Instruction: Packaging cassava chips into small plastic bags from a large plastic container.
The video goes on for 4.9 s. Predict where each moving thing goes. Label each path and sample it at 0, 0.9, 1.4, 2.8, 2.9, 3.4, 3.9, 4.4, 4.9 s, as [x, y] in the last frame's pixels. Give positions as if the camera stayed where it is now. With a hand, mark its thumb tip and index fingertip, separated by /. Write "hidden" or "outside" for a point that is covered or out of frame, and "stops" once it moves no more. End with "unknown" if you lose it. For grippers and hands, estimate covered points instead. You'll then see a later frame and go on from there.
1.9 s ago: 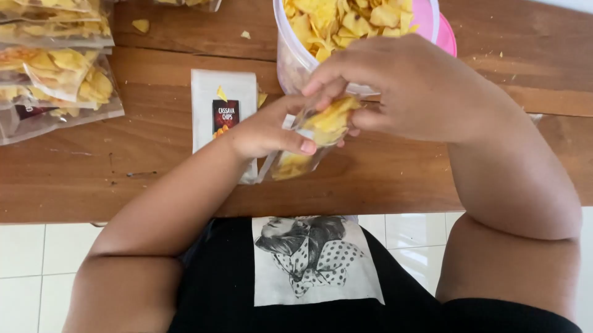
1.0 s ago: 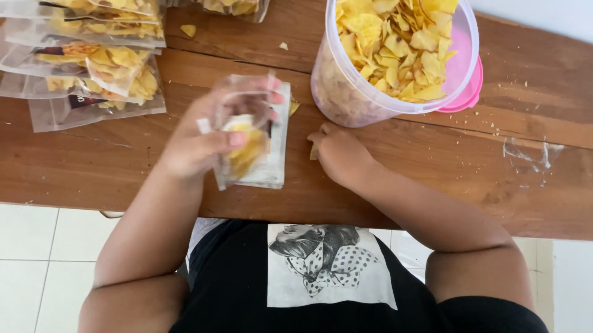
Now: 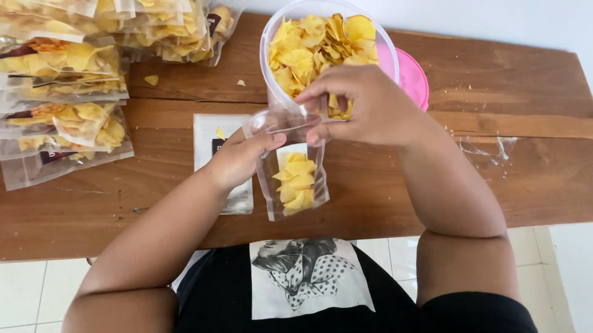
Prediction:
clear cassava chips bag: [291, 165] [287, 176] [278, 170] [272, 177] [272, 178] [270, 171] [271, 163] [279, 196] [274, 170]
handful of yellow cassava chips: hidden hidden hidden [286, 150] [273, 161] [267, 162] hidden hidden hidden
left hand: [286, 137]/[308, 118] [293, 200]/[314, 153] [287, 182]/[315, 142] [282, 190]/[311, 144] [279, 189]/[304, 149] [284, 183]/[303, 147] [279, 174]/[303, 144] [285, 182]/[311, 143] [272, 141]/[268, 128]
right hand: [308, 145]/[297, 104] [317, 108]/[300, 96] [325, 85]/[321, 78] [293, 157]/[290, 139] [282, 170]/[283, 152] [292, 152]/[279, 147] [289, 133]/[290, 120] [309, 164]/[306, 172] [284, 145]/[283, 138]

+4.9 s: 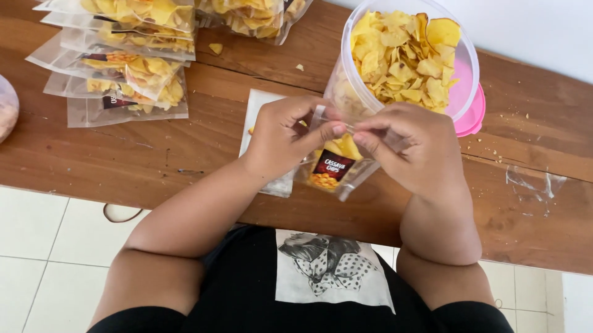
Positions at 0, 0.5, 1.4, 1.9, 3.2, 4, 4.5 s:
clear cassava chips bag: [337, 159] [268, 128] outside outside hidden hidden hidden
clear cassava chips bag: [259, 120] [259, 120] [259, 120] [259, 120] [259, 120] [277, 141] [275, 143]
left hand: [344, 129]/[341, 116] [269, 66]/[276, 81] [157, 41]/[146, 36] outside [268, 173]/[252, 147] [278, 144]/[279, 96] [283, 115]/[289, 99]
right hand: [354, 136]/[354, 129] [290, 79]/[323, 82] [192, 48]/[196, 25] outside [275, 146]/[275, 140] [320, 138]/[316, 133] [320, 148]/[322, 147]

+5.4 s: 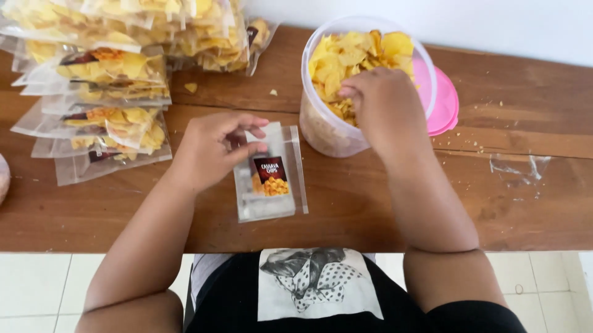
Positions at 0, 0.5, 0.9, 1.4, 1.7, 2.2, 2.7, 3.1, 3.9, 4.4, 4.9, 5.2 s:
clear cassava chips bag: [271, 172] [275, 134] [276, 153] [285, 161] [287, 164] [289, 163] [284, 147] [280, 154] [320, 145] [304, 186] [296, 175] [296, 172]
handful of yellow cassava chips: hidden hidden hidden hidden hidden hidden hidden hidden hidden hidden [392, 46] [385, 35]
left hand: [266, 147]/[263, 124] [318, 160]/[240, 84] [318, 170]/[274, 111] [321, 174]/[285, 120] [321, 177]/[291, 126] [320, 180]/[295, 123] [308, 156]/[279, 108] [298, 171]/[284, 128] [319, 157]/[289, 112] [308, 221]/[336, 169] [305, 209]/[320, 144] [300, 186]/[318, 130]
right hand: [345, 91]/[349, 90] [301, 151]/[304, 134] [290, 170]/[286, 156] [295, 163]/[289, 155] [302, 164]/[295, 161] [292, 183]/[295, 180] [306, 141]/[309, 138] [290, 173]/[294, 156] [355, 168]/[357, 167] [333, 225]/[327, 193] [381, 56]/[398, 43] [398, 38]/[399, 32]

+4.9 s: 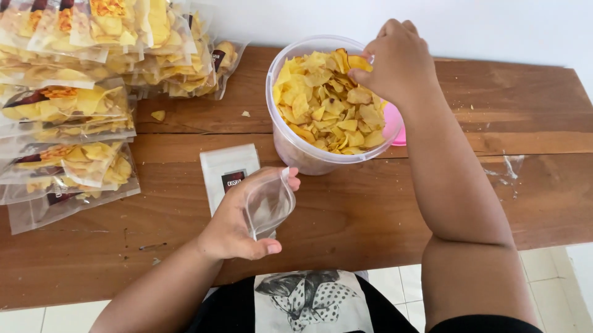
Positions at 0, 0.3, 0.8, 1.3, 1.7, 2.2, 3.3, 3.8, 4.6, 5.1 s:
clear cassava chips bag: [270, 205] [269, 204] [275, 201] [270, 195] [265, 211] [266, 233] [265, 227] [267, 230] [294, 188] [290, 200]
handful of yellow cassava chips: [359, 63] [350, 55] [330, 76] [347, 69] [302, 147] [279, 209] [259, 232] hidden hidden hidden
left hand: [279, 245]/[291, 173] [269, 223]/[288, 158] [271, 222]/[295, 164] [274, 235]/[287, 161] [260, 234]/[300, 186] [248, 256]/[307, 219] [251, 250]/[301, 212] [252, 250]/[303, 197] [298, 216]/[313, 165] [265, 222]/[316, 174]
right hand: [350, 74]/[365, 60] [363, 57]/[363, 52] [344, 83]/[336, 67] [343, 79]/[346, 46] [309, 159]/[288, 125] [282, 229]/[267, 200] [271, 224]/[295, 235] [291, 198]/[272, 205] [332, 132]/[333, 86] [352, 102]/[348, 80]

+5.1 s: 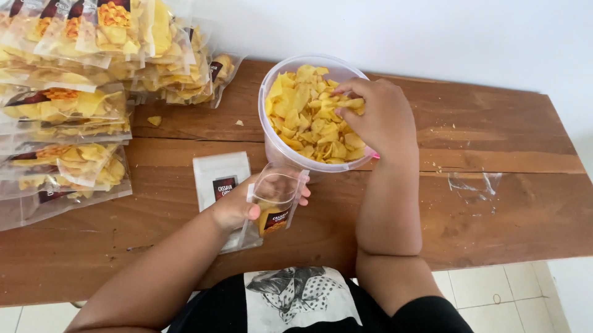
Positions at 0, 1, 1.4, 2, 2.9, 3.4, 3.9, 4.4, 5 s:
handful of yellow cassava chips: [348, 104] [345, 101] [312, 163] [279, 201] hidden hidden hidden hidden hidden
handful of yellow cassava chips: hidden hidden hidden hidden hidden hidden [336, 108] [331, 120] [350, 94]
left hand: [251, 221]/[302, 179] [256, 196]/[300, 182] [261, 200]/[308, 186] [265, 218]/[305, 201] [271, 235]/[296, 183] [273, 231]/[305, 191] [267, 218]/[301, 183] [267, 217]/[302, 184] [259, 205]/[296, 181]
right hand: [339, 113]/[335, 93] [342, 99]/[349, 85] [310, 167]/[314, 150] [294, 192]/[277, 190] [324, 157]/[330, 109] [326, 133]/[327, 108] [329, 114]/[330, 103] [336, 128]/[322, 119] [337, 102]/[334, 93]

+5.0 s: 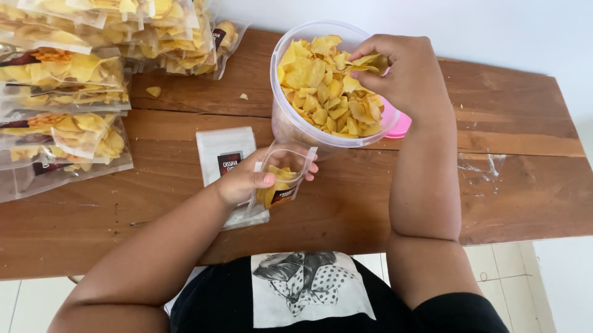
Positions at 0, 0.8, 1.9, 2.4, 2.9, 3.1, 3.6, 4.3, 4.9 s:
clear cassava chips bag: [282, 179] [282, 190] [286, 176] [278, 188] [295, 187] [296, 195] [295, 204] [257, 177] outside
handful of yellow cassava chips: [368, 64] [299, 160] [283, 160] hidden hidden hidden hidden hidden hidden
left hand: [273, 178]/[308, 155] [279, 189]/[320, 161] [286, 201]/[309, 162] [273, 177]/[308, 145] [299, 168]/[296, 169] [300, 168]/[299, 162] [298, 180]/[288, 180] [221, 133]/[226, 145] [46, 51]/[8, 7]
right hand: [353, 72]/[351, 62] [305, 163]/[279, 157] [289, 147]/[300, 146] [297, 209]/[294, 177] [310, 180]/[323, 145] [307, 174]/[310, 172] [304, 178]/[310, 179] [294, 207]/[293, 152] [68, 45]/[111, 29]

